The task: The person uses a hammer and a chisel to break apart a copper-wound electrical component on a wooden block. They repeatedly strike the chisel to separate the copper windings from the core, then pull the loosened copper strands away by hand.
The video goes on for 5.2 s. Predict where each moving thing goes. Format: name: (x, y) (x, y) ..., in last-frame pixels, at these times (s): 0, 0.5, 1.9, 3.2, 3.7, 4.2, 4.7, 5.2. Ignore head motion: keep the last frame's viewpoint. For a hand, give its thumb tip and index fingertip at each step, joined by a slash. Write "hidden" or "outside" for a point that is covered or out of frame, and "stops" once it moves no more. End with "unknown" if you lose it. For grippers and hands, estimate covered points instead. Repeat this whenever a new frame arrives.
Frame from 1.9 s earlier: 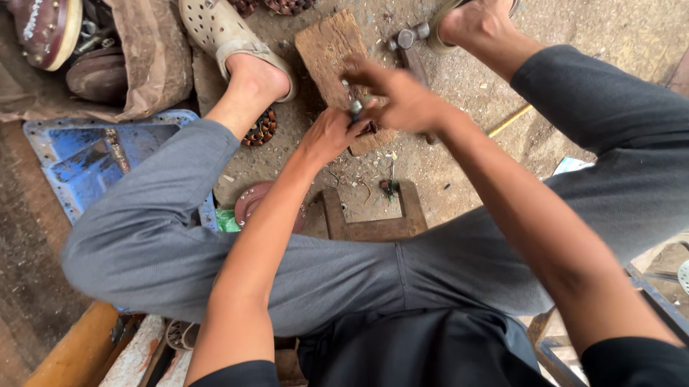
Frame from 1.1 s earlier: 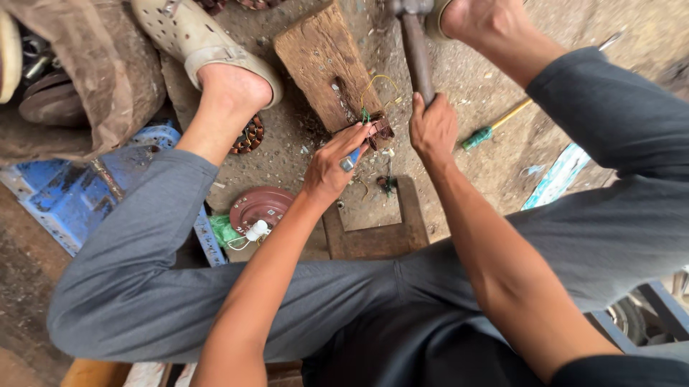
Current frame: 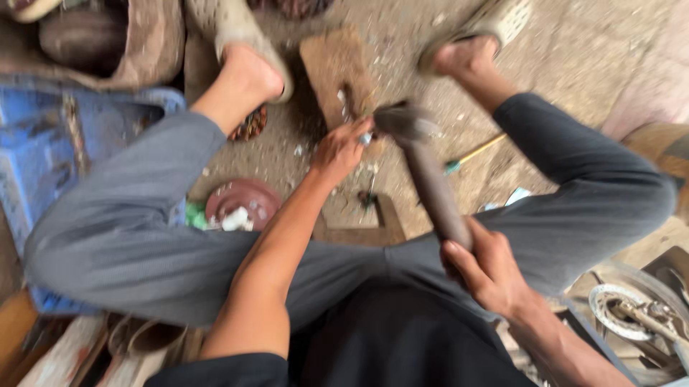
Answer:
ball-peen hammer with wooden handle: (431, 185) (398, 184) (570, 226) (402, 162) (424, 157) (413, 139) (395, 154) (395, 154)
blue-handled chisel: (366, 138) (353, 147) (319, 96) (352, 116) (338, 105) (315, 95) (381, 166) (391, 147)
left hand: (362, 138)/(372, 115) (348, 144)/(358, 127) (331, 114)/(330, 102) (356, 127)/(358, 125) (346, 120)/(342, 115) (322, 103)/(305, 87) (360, 166)/(359, 158) (337, 146)/(336, 143)
right hand: (448, 242)/(450, 246) (419, 231)/(431, 243) (574, 261)/(538, 268) (420, 198)/(422, 209) (432, 171)/(429, 190) (422, 161)/(433, 160) (387, 174)/(382, 164) (395, 154)/(389, 143)

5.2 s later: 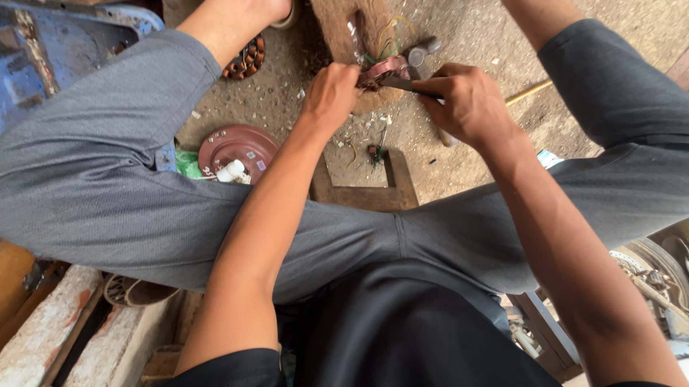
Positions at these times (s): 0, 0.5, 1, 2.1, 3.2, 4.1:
blue-handled chisel: (418, 88) (412, 76) (408, 62) (445, 115) hidden (412, 107)
left hand: (350, 84)/(349, 81) (365, 90)/(356, 82) (361, 80)/(353, 70) (353, 86)/(356, 57) (354, 83)/(362, 46) (356, 96)/(361, 75)
right hand: (421, 97)/(415, 82) (441, 68)/(411, 74) (432, 51)/(403, 62) (444, 121)/(444, 109) (378, 60)/(383, 69) (421, 114)/(413, 102)

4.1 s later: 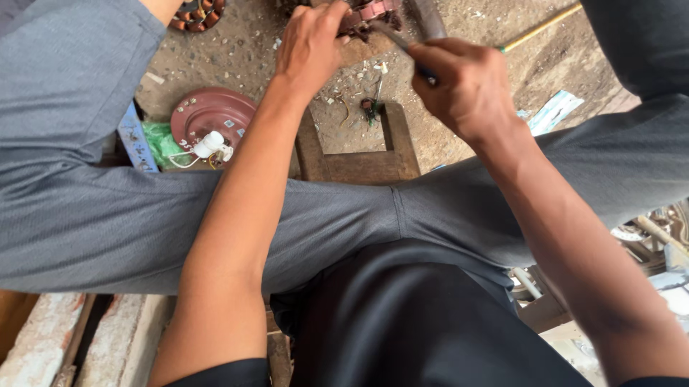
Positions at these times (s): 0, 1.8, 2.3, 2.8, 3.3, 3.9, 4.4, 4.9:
ball-peen hammer with wooden handle: (433, 27) (433, 27) outside outside (453, 95) (462, 237) (379, 190) (338, 171)
blue-handled chisel: (409, 52) hidden (336, 44) (349, 34) (382, 37) (383, 39) (380, 39) (376, 39)
copper-wound stator with loose wires: (364, 16) hidden (369, 35) (369, 29) (385, 15) (382, 15) (376, 12) (373, 14)

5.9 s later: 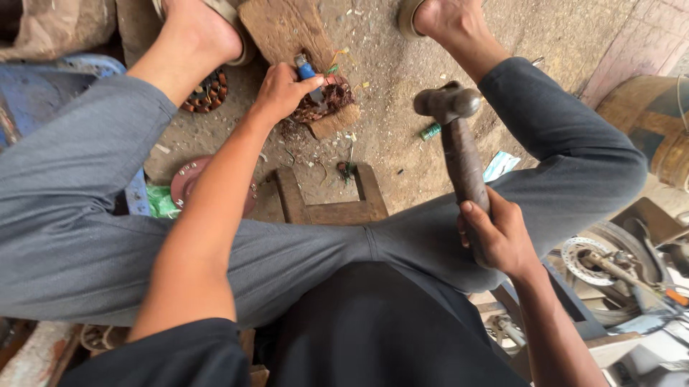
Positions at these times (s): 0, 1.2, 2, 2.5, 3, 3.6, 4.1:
ball-peen hammer with wooden handle: (463, 167) (471, 154) (404, 151) (417, 142) (506, 170) (397, 94) (395, 113)
blue-handled chisel: (310, 78) (312, 85) (339, 107) (344, 117) (307, 77) (314, 130) (386, 140)
left hand: (320, 75)/(308, 87) (324, 79)/(318, 68) (340, 102)/(339, 89) (349, 112)/(342, 91) (315, 57)/(312, 68) (309, 132)/(310, 130) (330, 133)/(330, 112)
right hand: (466, 204)/(464, 210) (472, 191)/(462, 200) (401, 186)/(413, 178) (422, 193)/(428, 192) (500, 199)/(480, 204) (405, 121)/(415, 119) (385, 151)/(381, 139)

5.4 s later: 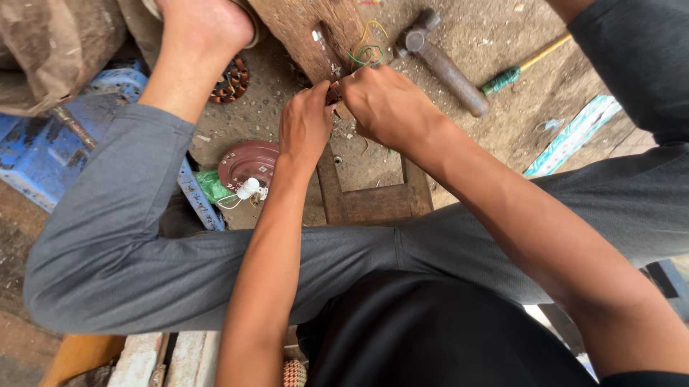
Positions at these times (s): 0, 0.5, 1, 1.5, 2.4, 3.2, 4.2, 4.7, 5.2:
ball-peen hammer with wooden handle: (444, 67) (444, 67) (438, 61) (446, 80) (517, 105) (440, 39) stops
blue-handled chisel: hidden hidden (350, 117) (362, 100) (342, 60) (402, 186) (416, 119) (447, 74) (397, 79)
copper-wound stator with loose wires: (337, 92) (348, 89) (363, 84) (364, 86) (357, 71) (348, 81) (346, 88) (353, 51) (355, 41)
left hand: (326, 104)/(325, 82) (367, 74)/(356, 50) (355, 107)/(347, 69) (376, 105)/(355, 56) (356, 56)/(353, 43) (389, 180)/(395, 173) (324, 110)/(313, 91) (325, 62)/(320, 45) (337, 52)/(329, 29)
right hand: (363, 113)/(355, 92) (301, 87)/(309, 23) (422, 89)/(459, 46) (454, 118)/(461, 101) (521, 141)/(522, 129) (407, 153)/(398, 151) (429, 130)/(420, 121) (452, 90)/(451, 65) (415, 90)/(395, 75)

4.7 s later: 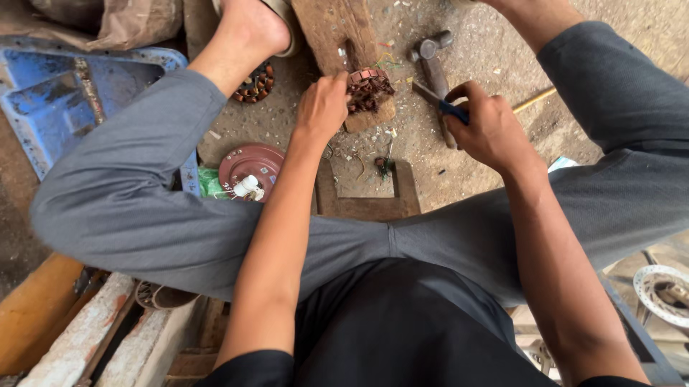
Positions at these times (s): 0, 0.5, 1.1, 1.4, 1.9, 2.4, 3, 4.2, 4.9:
ball-peen hammer with wooden handle: (437, 84) (437, 84) (437, 84) (437, 84) (437, 84) (437, 84) (437, 84) (454, 86) (476, 135)
blue-handled chisel: (445, 105) (405, 101) (385, 101) (383, 104) (396, 112) (382, 109) (367, 81) (362, 114) (386, 96)
copper-wound stator with loose wires: (366, 90) (368, 84) (377, 86) (377, 85) (382, 93) (381, 89) (370, 91) (375, 107) (387, 98)
left hand: (342, 94)/(340, 80) (352, 90)/(351, 69) (362, 78)/(370, 65) (358, 82)/(363, 67) (358, 93)/(365, 90) (364, 84)/(364, 79) (363, 92)/(365, 83) (357, 114)/(375, 96) (375, 104)/(383, 87)
right hand: (448, 117)/(448, 100) (418, 113)/(404, 97) (407, 125)/(386, 107) (403, 120)/(383, 106) (409, 126)/(395, 110) (395, 123)/(383, 112) (373, 66)/(357, 54) (444, 87)/(449, 110) (465, 174)/(475, 162)

